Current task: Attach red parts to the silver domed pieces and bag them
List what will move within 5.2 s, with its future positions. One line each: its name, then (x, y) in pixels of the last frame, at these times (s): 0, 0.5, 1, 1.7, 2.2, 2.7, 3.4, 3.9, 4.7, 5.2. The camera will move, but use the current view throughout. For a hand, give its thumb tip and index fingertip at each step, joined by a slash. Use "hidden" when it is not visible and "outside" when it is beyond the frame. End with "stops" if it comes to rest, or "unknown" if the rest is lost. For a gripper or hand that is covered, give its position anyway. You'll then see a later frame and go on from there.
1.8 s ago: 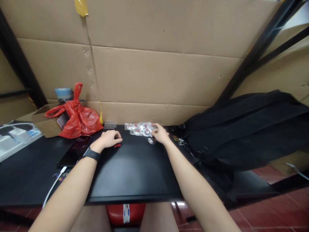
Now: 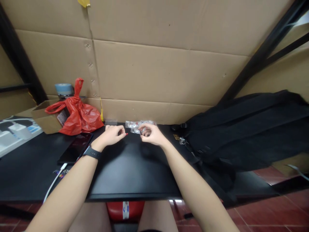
small red part: (127, 134) (129, 136) (131, 130) (134, 132) (131, 129) (134, 128) (137, 137) (137, 137) hidden hidden
small red part: (122, 145) (122, 145) (122, 145) (122, 145) (122, 145) (122, 145) (126, 143) (130, 137) (133, 132) (134, 129)
silver domed piece: (145, 132) (144, 133) (138, 132) (138, 131) (136, 130) (136, 129) (136, 139) stops
silver domed piece: hidden hidden hidden hidden hidden hidden hidden (147, 140) (145, 130) (139, 130)
left hand: (126, 134)/(124, 136) (128, 136)/(127, 137) (131, 130)/(129, 131) (132, 131)/(133, 132) (131, 129)/(131, 130) (133, 129)/(133, 130) (125, 145)/(124, 145) (128, 137)/(128, 136) (132, 132)/(132, 133) (133, 130)/(134, 131)
right hand: (142, 138)/(139, 131) (140, 138)/(138, 132) (135, 137)/(135, 128) (133, 136)/(134, 128) (133, 132)/(133, 130) (135, 131)/(133, 134) (139, 135)/(139, 139) (147, 144)/(147, 137) (139, 136)/(137, 128) (133, 136)/(134, 127)

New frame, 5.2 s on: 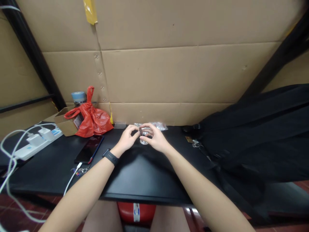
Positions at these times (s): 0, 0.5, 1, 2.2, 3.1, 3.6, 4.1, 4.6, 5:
silver domed piece: (144, 141) (144, 141) (144, 141) (144, 140) (158, 128) (156, 128) (150, 140) (152, 140) (150, 141)
silver domed piece: (146, 132) (147, 133) (146, 134) (146, 133) (158, 127) (156, 127) (150, 139) (152, 139) (150, 139)
small clear plastic bag: (120, 126) (120, 126) (120, 126) (120, 126) (129, 132) (127, 130) (139, 137) (141, 140) (140, 139)
left hand: (141, 132)/(141, 132) (140, 130)/(141, 129) (139, 136)/(140, 137) (140, 135)/(141, 135) (125, 142)/(130, 138) (130, 141)/(133, 138) (140, 152)/(145, 146) (142, 155)/(148, 150) (142, 156)/(149, 151)
right hand: (140, 138)/(141, 128) (144, 132)/(144, 135) (144, 136)/(143, 135) (140, 135)/(140, 130) (156, 132)/(154, 124) (152, 131)/(152, 124) (150, 146)/(146, 139) (151, 148)/(149, 141) (149, 148)/(151, 144)

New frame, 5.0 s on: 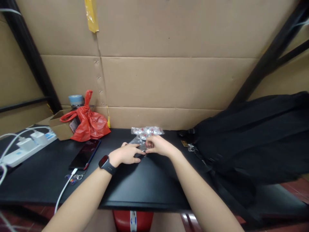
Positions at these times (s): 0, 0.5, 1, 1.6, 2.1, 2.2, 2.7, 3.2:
silver domed piece: (147, 145) (146, 148) (144, 148) (141, 149) (140, 141) (140, 140) (138, 143) (145, 145)
silver domed piece: (147, 144) (146, 147) (144, 146) (141, 148) (140, 140) (140, 139) (143, 141) (145, 144)
small clear plastic bag: (138, 144) (140, 146) (140, 145) (141, 148) (140, 140) (140, 139) (138, 143) (145, 144)
left hand: (140, 161)/(146, 156) (139, 162)/(146, 157) (139, 162)/(146, 158) (136, 154)/(137, 156) (138, 149)/(137, 143) (136, 145)/(137, 140) (139, 145)/(137, 144) (139, 145)/(137, 147)
right hand: (147, 152)/(148, 148) (150, 151)/(150, 149) (147, 152)/(148, 147) (143, 146)/(141, 145) (144, 147)/(142, 143) (145, 144)/(141, 136) (143, 146)/(140, 141) (149, 144)/(147, 137)

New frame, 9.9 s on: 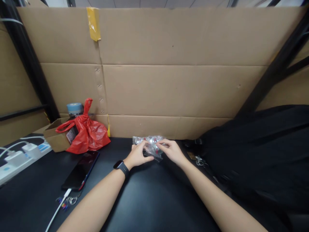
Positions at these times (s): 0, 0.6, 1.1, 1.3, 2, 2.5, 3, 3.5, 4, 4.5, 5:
silver domed piece: (155, 153) (158, 157) (157, 162) stops
small clear plastic bag: (154, 151) (158, 152) (162, 147) (166, 141) (155, 143) (124, 140) stops
small clear plastic bag: hidden hidden hidden hidden hidden (160, 148) (164, 145) (159, 151) (160, 149) (158, 145) (124, 135)
silver domed pieces with red parts: hidden hidden hidden hidden hidden hidden (163, 145) (160, 153) (163, 157) (160, 157) (160, 157)
left hand: (154, 160)/(151, 145) (152, 162)/(152, 146) (152, 165)/(154, 147) (146, 153)/(151, 145) (154, 151)/(157, 152) (131, 144)/(128, 143) (129, 143)/(125, 139) (155, 152)/(155, 148) (153, 156)/(154, 143) (155, 153)/(160, 152) (122, 142)/(128, 141)
right hand: (156, 145)/(155, 145) (163, 142)/(162, 135) (168, 137)/(169, 136) (172, 136)/(171, 135) (163, 139)/(162, 137) (159, 154)/(154, 149) (167, 147)/(164, 145) (160, 149)/(160, 149) (164, 140)/(164, 137) (162, 139)/(163, 137) (154, 149)/(152, 150)

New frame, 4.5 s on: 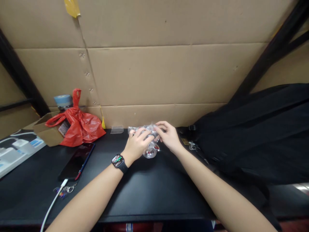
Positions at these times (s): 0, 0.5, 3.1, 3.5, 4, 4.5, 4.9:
small clear plastic bag: (151, 133) (119, 126) hidden (114, 121) stops
small clear plastic bag: (140, 137) (140, 137) (160, 138) (153, 128) (153, 143) (155, 132) (152, 140)
silver domed pieces with red parts: (141, 136) (141, 136) (159, 134) (149, 117) (147, 129) (139, 129) (139, 129)
left hand: (149, 142)/(154, 140) (117, 133)/(122, 132) (104, 108)/(102, 111) (139, 113)/(138, 115) (145, 152)/(152, 147) (143, 150)/(149, 148) (146, 148)/(149, 146)
right hand: (155, 128)/(156, 126) (148, 137)/(146, 138) (161, 140)/(159, 138) (159, 129)/(159, 130) (153, 132)/(157, 142) (160, 123)/(160, 130) (153, 128)/(154, 136)

